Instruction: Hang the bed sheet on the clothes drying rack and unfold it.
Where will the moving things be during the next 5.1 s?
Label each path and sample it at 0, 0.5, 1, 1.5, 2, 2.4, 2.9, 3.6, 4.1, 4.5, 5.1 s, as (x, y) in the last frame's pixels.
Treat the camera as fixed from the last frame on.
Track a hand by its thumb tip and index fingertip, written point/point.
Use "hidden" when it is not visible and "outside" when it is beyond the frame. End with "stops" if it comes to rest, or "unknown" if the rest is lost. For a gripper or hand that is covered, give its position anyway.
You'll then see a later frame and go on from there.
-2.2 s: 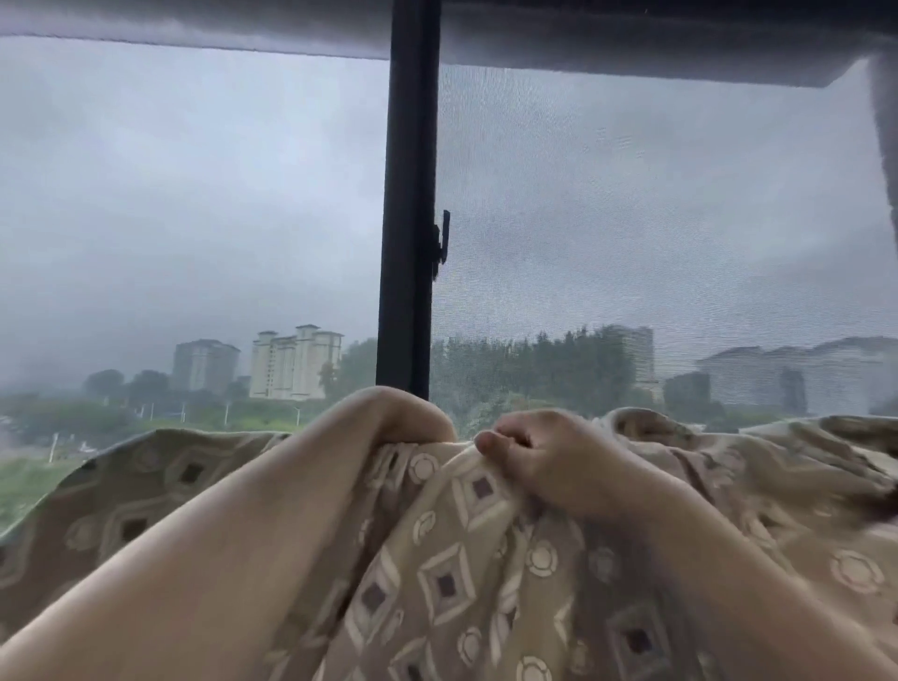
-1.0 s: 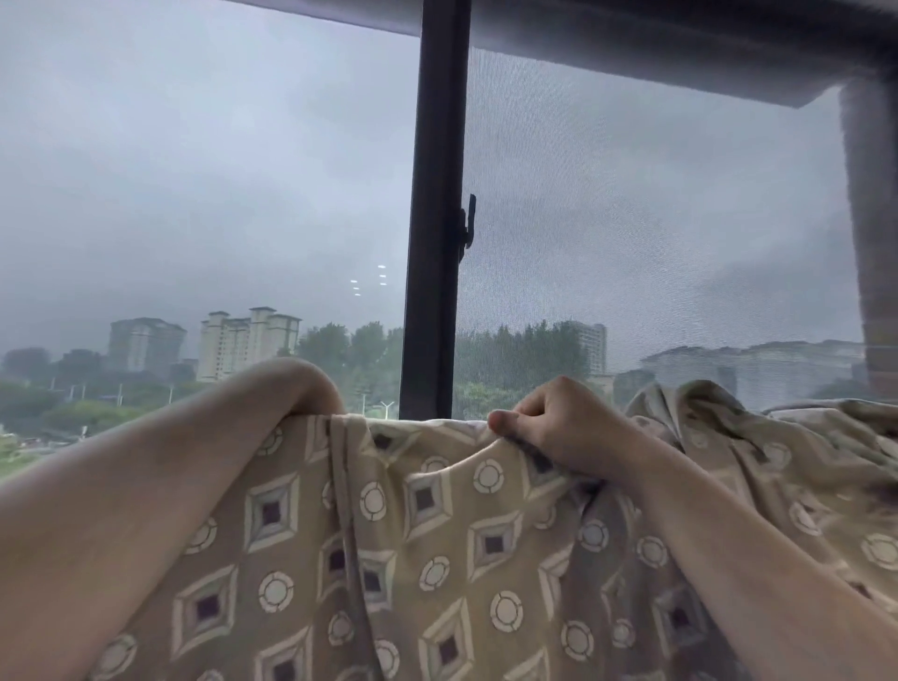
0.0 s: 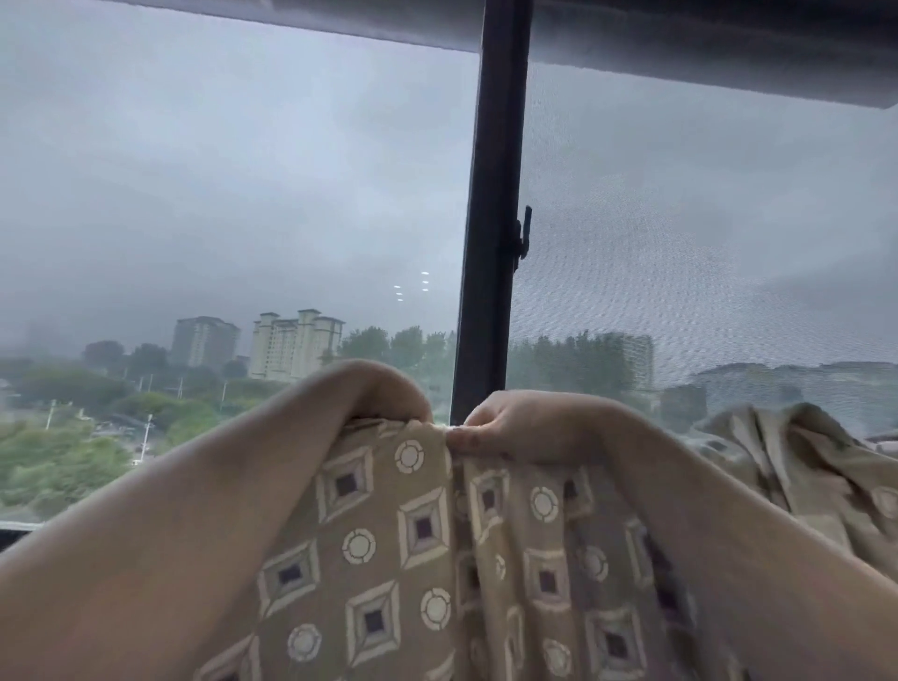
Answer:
tan diamond-patterned bed sheet: (491, 555) (416, 610) (406, 641) (437, 608) (447, 600) (465, 595) (440, 588) (585, 574) (737, 594) (782, 599) (862, 616)
left hand: (417, 441)/(413, 458) (256, 472)/(227, 502) (217, 441)/(203, 483) (200, 543)/(181, 574) outside/(199, 658) (215, 620)/(189, 646) (189, 550)/(175, 540) (409, 408)/(348, 444) (640, 443)/(555, 442) (690, 458)/(604, 455) (686, 493)/(619, 453)
right hand: (436, 432)/(469, 474) (428, 425)/(448, 474) (420, 416)/(449, 470) (419, 434)/(451, 472) (425, 440)/(444, 456) (433, 438)/(455, 455) (430, 442)/(452, 449) (685, 422)/(702, 469) (813, 507)/(812, 487) (807, 542)/(824, 547) outside

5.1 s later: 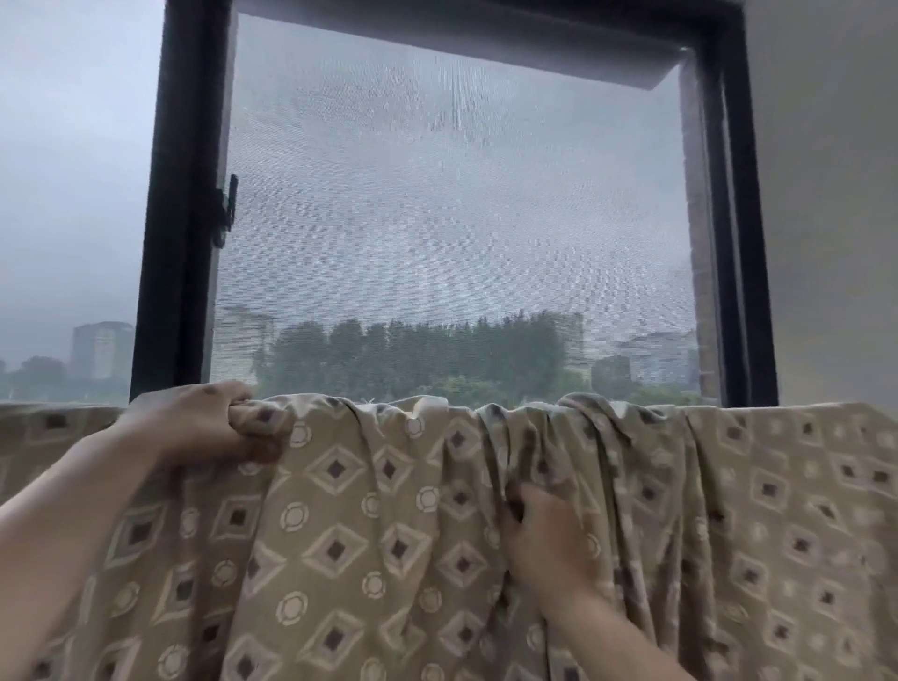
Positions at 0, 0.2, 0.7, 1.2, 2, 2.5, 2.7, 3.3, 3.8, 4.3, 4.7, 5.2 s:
tan diamond-patterned bed sheet: (442, 541) (457, 540) (458, 541) (447, 551) (343, 555) (280, 542) (215, 539) outside outside outside outside outside
left hand: (288, 450)/(254, 418) (276, 400)/(253, 419) (271, 455)/(237, 427) (258, 447)/(225, 437) (164, 538)/(126, 561) (100, 392)/(80, 421) (85, 357)/(59, 388) outside outside outside outside outside
right hand: (503, 508)/(504, 520) (503, 595)/(501, 573) (513, 503)/(518, 511) (533, 462)/(538, 447) (408, 406)/(449, 437) (390, 400)/(398, 430) (262, 386)/(264, 422) (44, 408)/(97, 436) outside outside outside outside

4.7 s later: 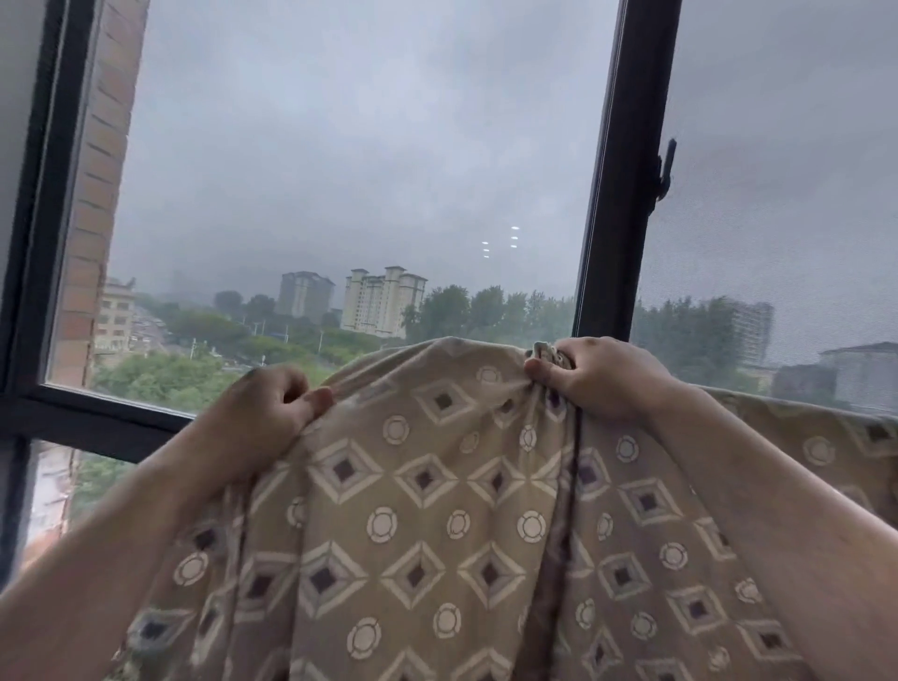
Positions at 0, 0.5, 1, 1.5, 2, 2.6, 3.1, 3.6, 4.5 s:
tan diamond-patterned bed sheet: (498, 513) (519, 496) (526, 498) (512, 525) (520, 540) (526, 550) (482, 554) (504, 536) (506, 525)
left hand: (330, 387)/(307, 417) (401, 349)/(406, 344) (343, 333)/(342, 345) (322, 459)/(326, 480) (348, 493)/(314, 500) (285, 668)/(298, 659) outside/(195, 675) (396, 453)/(388, 458) (372, 355)/(365, 372)
right hand: (524, 360)/(561, 381) (526, 342)/(542, 374) (538, 346)/(574, 381) (510, 361)/(528, 379) (517, 359)/(534, 378) (490, 373)/(508, 368) (476, 375)/(500, 365) (481, 357)/(505, 375) (502, 358)/(522, 373)

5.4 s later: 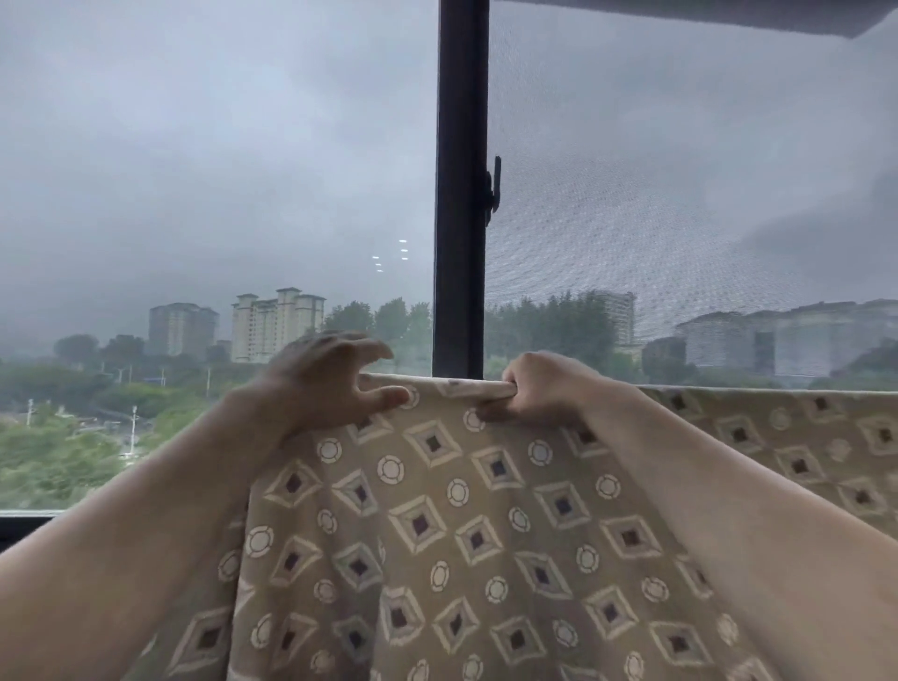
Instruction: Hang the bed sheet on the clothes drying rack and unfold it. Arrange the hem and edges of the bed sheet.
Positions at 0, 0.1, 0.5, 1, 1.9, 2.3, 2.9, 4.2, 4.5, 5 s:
tan diamond-patterned bed sheet: (484, 527) (497, 520) (604, 510) (824, 504) outside outside outside (567, 680) stops
left hand: (407, 397)/(389, 366) (424, 407)/(392, 393) (530, 405)/(490, 400) (684, 399)/(621, 412) outside/(894, 408) outside outside outside outside outside
right hand: (474, 411)/(514, 411) (479, 417)/(515, 413) (597, 410)/(638, 410) (830, 403)/(849, 414) outside outside outside outside outside outside

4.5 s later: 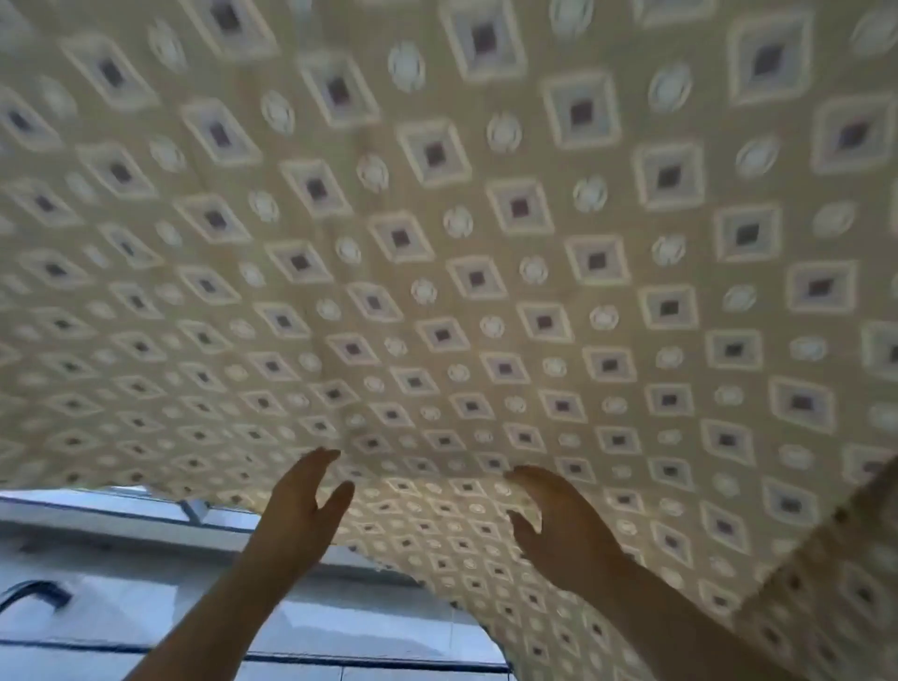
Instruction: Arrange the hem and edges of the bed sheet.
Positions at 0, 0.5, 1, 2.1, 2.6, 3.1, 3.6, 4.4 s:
tan diamond-patterned bed sheet: (449, 281) (449, 281) (477, 412) (423, 334) (359, 332) (341, 322) (282, 323) (229, 336)
left hand: (347, 489)/(339, 456) (385, 547)/(385, 560) (395, 521)/(404, 512) (288, 359)/(312, 337) (353, 509)/(351, 522) (329, 436)/(315, 403) (281, 385)/(294, 372) (263, 470)/(272, 477)
right hand: (512, 512)/(502, 472) (471, 597)/(468, 565) (462, 593)/(475, 553) (410, 432)/(423, 352) (442, 389)/(410, 342) (380, 425)/(412, 418) (303, 396)/(303, 371) (279, 376)/(328, 357)

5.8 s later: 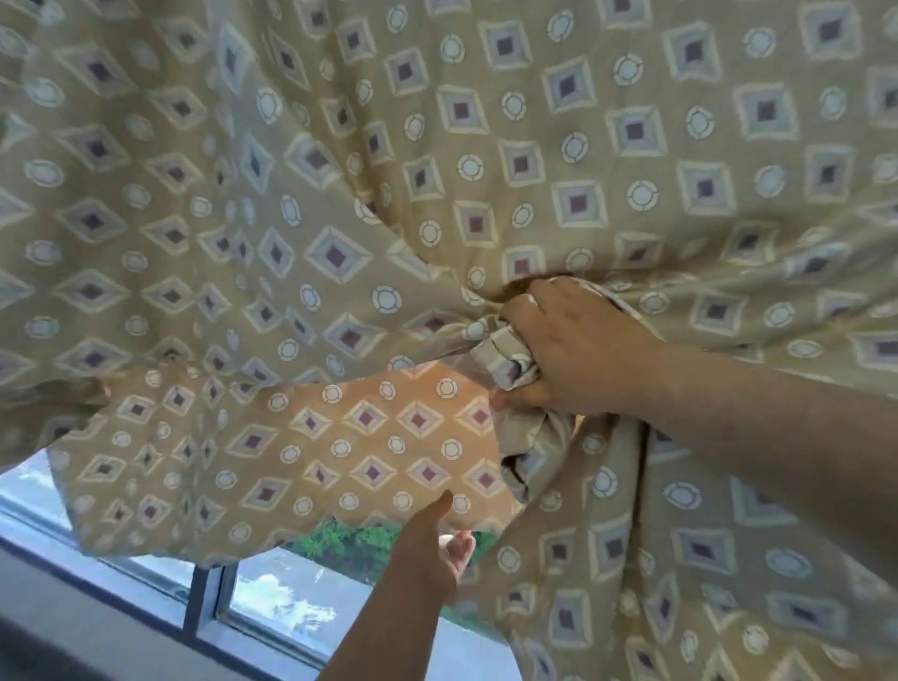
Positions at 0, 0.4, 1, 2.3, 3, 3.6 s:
tan diamond-patterned bed sheet: (449, 281) (524, 299) (583, 325) (576, 413) (617, 437) (632, 460)
left hand: (452, 498)/(451, 510) (547, 509)/(536, 512) (576, 508)/(571, 519) (521, 665)/(510, 632) (627, 643)/(645, 642) (670, 649)/(635, 604)
right hand: (492, 399)/(522, 324) (557, 420)/(555, 321) (633, 422)/(654, 362) (692, 476)/(650, 395) (736, 482)/(668, 431) (673, 500)/(677, 430)

